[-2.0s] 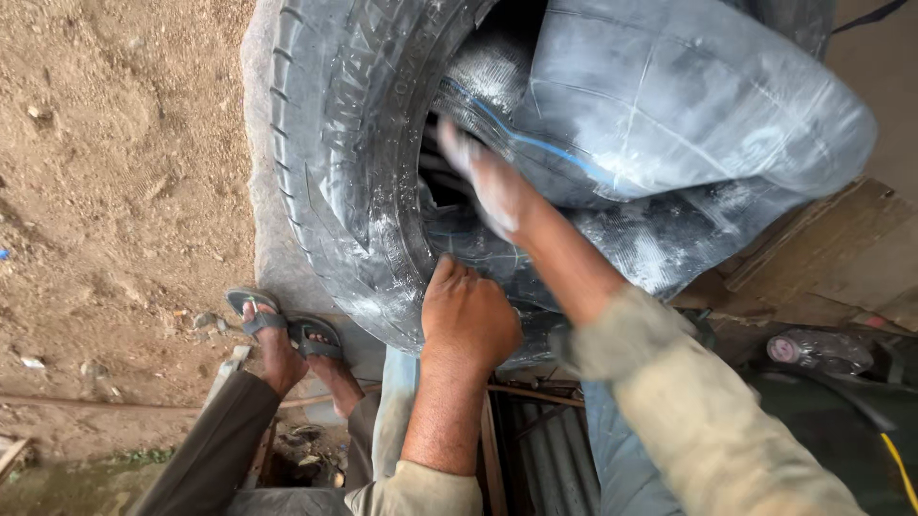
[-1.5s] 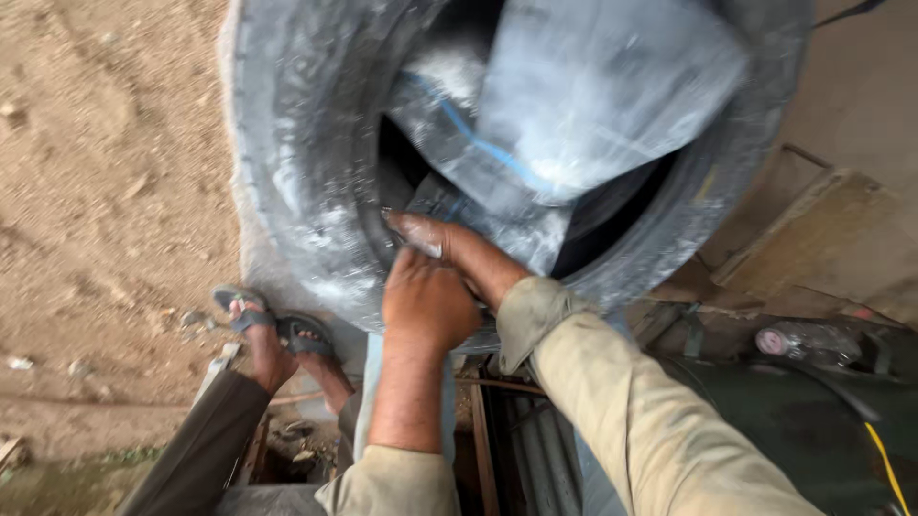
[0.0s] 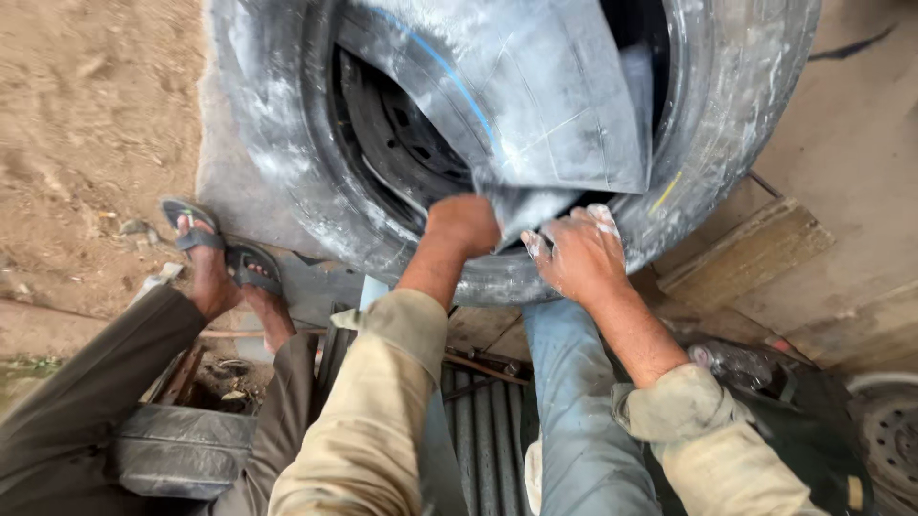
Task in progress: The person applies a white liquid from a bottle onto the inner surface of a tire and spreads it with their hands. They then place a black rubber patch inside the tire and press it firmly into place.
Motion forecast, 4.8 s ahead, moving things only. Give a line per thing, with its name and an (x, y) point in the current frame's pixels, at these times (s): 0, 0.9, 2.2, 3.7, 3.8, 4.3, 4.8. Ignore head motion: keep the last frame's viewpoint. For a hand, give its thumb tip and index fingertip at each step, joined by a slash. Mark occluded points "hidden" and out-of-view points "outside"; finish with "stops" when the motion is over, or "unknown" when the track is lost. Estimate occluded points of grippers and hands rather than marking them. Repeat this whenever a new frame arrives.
powder-dusted car tire on steel rim: (505, 115) (475, 109) (493, 100) (474, 108) (462, 119) (466, 117) (463, 127)
grey inner tube with blue stripe: (524, 100) (501, 81) (507, 85) (430, 97) (430, 97) (430, 97) (449, 129)
left hand: (497, 221)/(481, 218) (509, 144)/(417, 148) (523, 206)/(495, 210) (472, 211)/(440, 183) (487, 216)/(450, 185) (510, 264)/(462, 232) (470, 239)/(415, 199)
right hand: (526, 243)/(548, 239) (537, 250)/(546, 237) (539, 235)/(548, 228) (711, 74)/outside (680, 65)/outside (662, 74)/outside (654, 92)/outside

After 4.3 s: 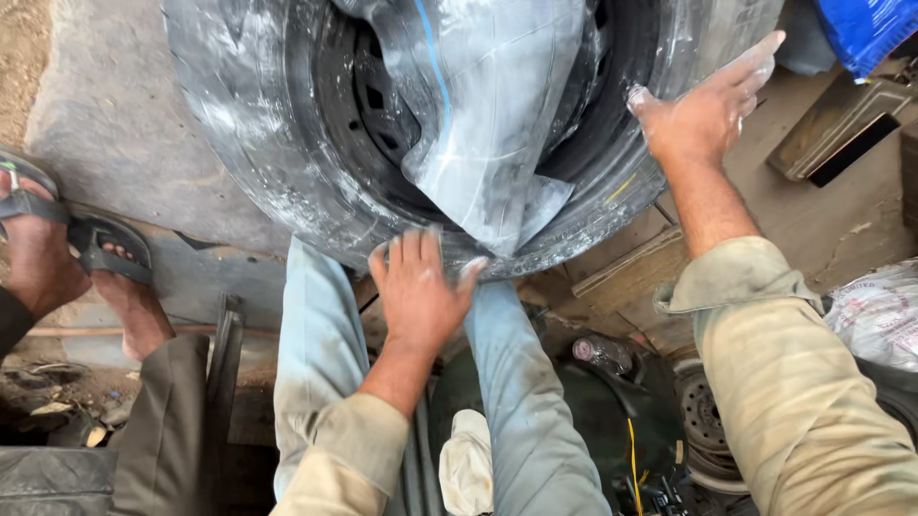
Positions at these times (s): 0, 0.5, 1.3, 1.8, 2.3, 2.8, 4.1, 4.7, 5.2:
powder-dusted car tire on steel rim: (466, 107) (455, 117) (456, 122) (464, 119) outside outside (534, 227) stops
grey inner tube with blue stripe: (480, 115) (474, 122) (458, 130) (470, 103) (458, 140) stops
black rubber patch: hidden hidden hidden hidden outside outside (674, 97) (667, 124) (631, 213)
left hand: (488, 270)/(437, 230) (451, 241)/(393, 188) (455, 235)/(410, 189) (446, 194)/(373, 121) outside outside (665, 118)/(595, 92) (666, 164)/(640, 141) (607, 231)/(610, 219)
right hand: (637, 105)/(789, 43) (629, 121)/(770, 62) (620, 136)/(751, 88) (652, 134)/(762, 82) (640, 122)/(751, 87) outside/(759, 13) (779, 169)/(747, 110) (771, 156)/(729, 135) (733, 202)/(689, 191)

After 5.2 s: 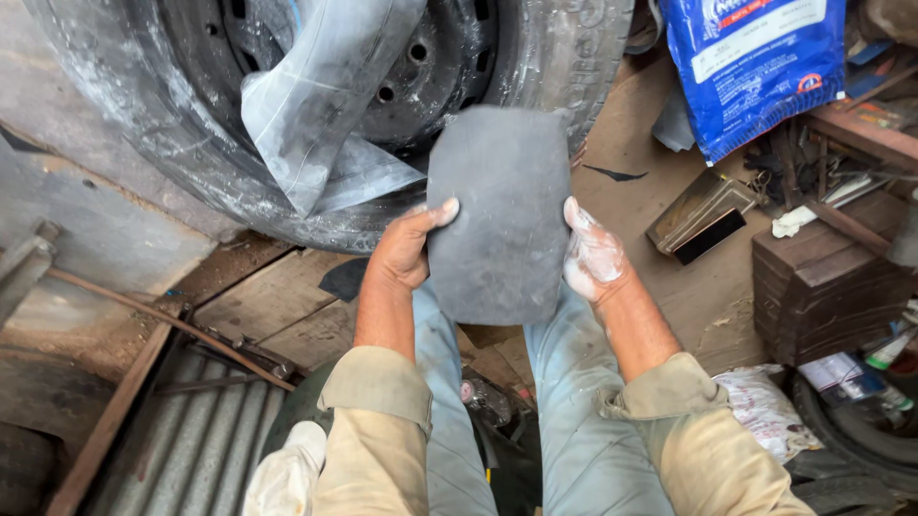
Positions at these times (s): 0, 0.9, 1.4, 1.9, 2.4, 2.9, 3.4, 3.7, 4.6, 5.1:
powder-dusted car tire on steel rim: (330, 86) (330, 86) (330, 86) (330, 86) (330, 86) (330, 86) (330, 86) (330, 86) (365, 125) (351, 139)
grey inner tube with blue stripe: (330, 93) (330, 93) (330, 93) (330, 93) (330, 93) (330, 93) (304, 139) (295, 129) (299, 102) (299, 102)
black rubber patch: (498, 215) (487, 277) (433, 228) (463, 187) (447, 165) (451, 153) (435, 158) (439, 171) (452, 112) (451, 146)
left hand: (453, 205)/(464, 201) (436, 280)/(443, 261) (356, 226)/(360, 210) (405, 252)/(426, 229) (400, 222)/(406, 222) (395, 213)/(392, 202) (327, 170)/(323, 159) (294, 138)/(290, 112) (525, 187)/(473, 157) (499, 192)/(431, 159)
right hand: (568, 201)/(540, 191) (537, 295)/(528, 285) (508, 223)/(466, 208) (529, 217)/(486, 195) (490, 172)/(499, 148) (473, 151)/(471, 131) (476, 138)/(482, 105) (474, 140)/(480, 111) (487, 92)/(472, 65) (475, 140)/(468, 136)

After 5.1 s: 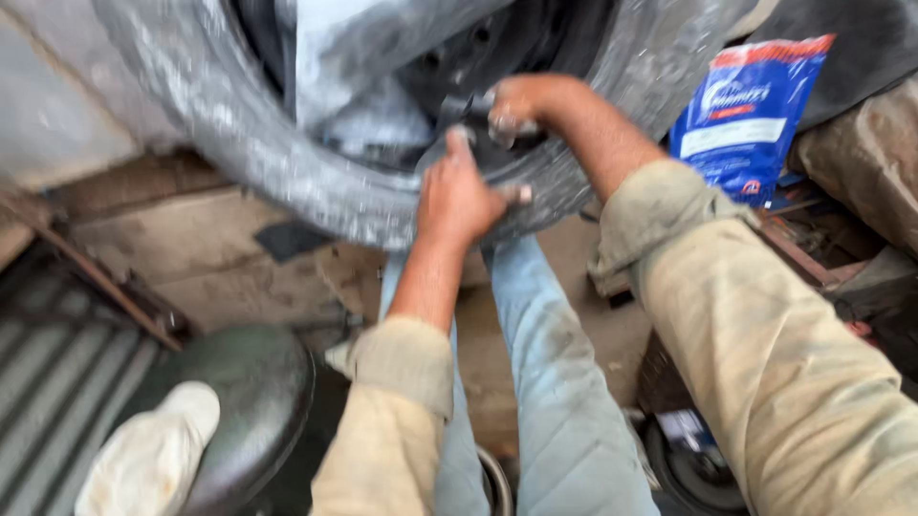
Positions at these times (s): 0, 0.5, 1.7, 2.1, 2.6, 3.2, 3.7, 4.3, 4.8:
powder-dusted car tire on steel rim: (423, 86) (432, 54) (425, 61) (425, 62) (419, 69) (421, 64) (424, 63) (429, 77) (428, 74)
black rubber patch: (466, 136) (477, 139) (504, 149) (499, 134) (510, 164) (504, 142) (483, 158) (501, 151) (485, 158)
left hand: (526, 195)/(468, 140) (451, 163)/(434, 144) (470, 167)/(461, 166) (474, 162)/(467, 168) (467, 171)/(461, 174) (466, 158)/(458, 163) (472, 167)/(436, 124) (447, 168)/(445, 160) (446, 163)/(444, 160)
right hand: (506, 138)/(496, 132) (512, 152)/(509, 158) (509, 130)/(517, 132) (539, 151)/(528, 134) (500, 145)/(500, 152) (532, 146)/(530, 147) (494, 172)/(496, 159) (487, 142)/(502, 149) (502, 166)/(551, 150)

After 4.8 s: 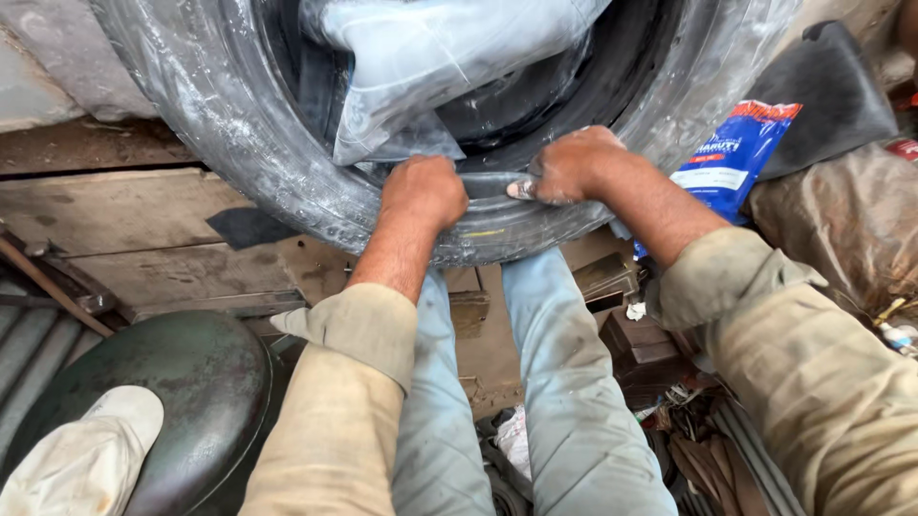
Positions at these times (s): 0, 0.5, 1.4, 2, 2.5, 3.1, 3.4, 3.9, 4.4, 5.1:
powder-dusted car tire on steel rim: (452, 100) (456, 112) (456, 105) (457, 100) (468, 105) (484, 95) (476, 79) (470, 74) (476, 86) (479, 84)
grey inner tube with blue stripe: (445, 57) (445, 57) (445, 57) (445, 57) (445, 57) (445, 57) (445, 57) (454, 86) (546, 84) (583, 76)
black rubber patch: (491, 183) (478, 190) (484, 192) (491, 203) (510, 201) (510, 196) hidden hidden hidden hidden
left hand: (450, 185)/(447, 178) (433, 197)/(429, 198) (437, 191)/(426, 187) (475, 257)/(453, 215) (476, 272)/(454, 221) (477, 269)/(456, 224) (488, 271)/(465, 218) (486, 271)/(467, 228) (485, 272)/(469, 226) (481, 260)/(472, 229)
right hand: (509, 197)/(555, 183) (500, 198)/(530, 185) (514, 194)/(525, 198) (492, 219)/(490, 216) (468, 181)/(470, 193) (539, 213)/(542, 198) (477, 88)/(504, 72) (470, 120)/(458, 50) (512, 154)/(504, 120) (499, 189)/(506, 158)

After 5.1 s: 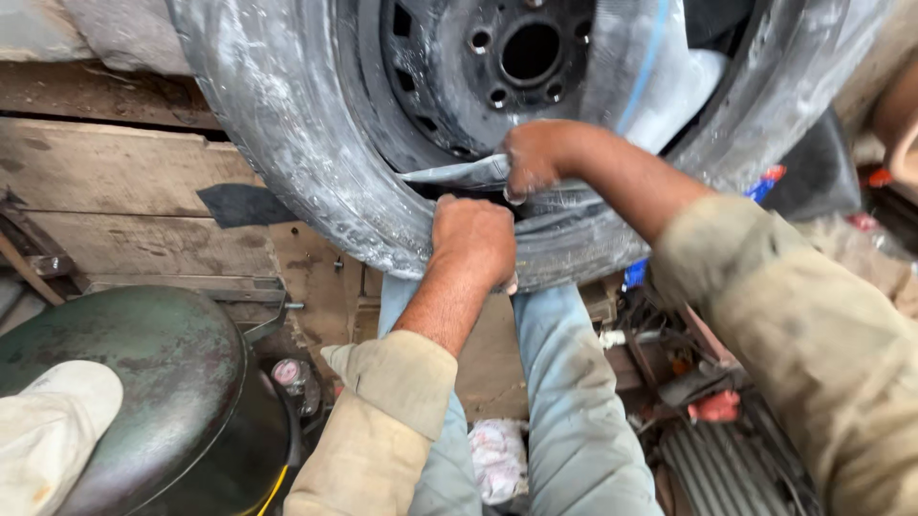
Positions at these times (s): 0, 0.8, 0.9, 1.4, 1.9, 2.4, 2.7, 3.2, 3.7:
powder-dusted car tire on steel rim: (524, 107) (508, 81) (504, 88) (502, 92) (509, 91) (540, 68) (534, 63) (517, 70) (498, 75)
grey inner tube with blue stripe: (617, 115) (577, 119) (588, 126) (570, 129) (577, 164) (583, 169) (589, 164) (598, 152) (591, 153)
left hand: (503, 276)/(495, 245) (487, 249)/(487, 238) (488, 248)/(488, 239) (489, 243)/(489, 235) (492, 244)/(493, 238) (482, 263)/(484, 242) (489, 239)/(491, 237) (485, 253)/(489, 242) (484, 249)/(487, 243)
right hand: (521, 210)/(527, 181) (563, 164)/(575, 127) (614, 137)/(655, 107) (594, 109)/(613, 96) (633, 146)/(628, 122) (634, 180)/(661, 122) (659, 144)/(650, 99) (687, 89)/(697, 63) (687, 65)/(702, 27)

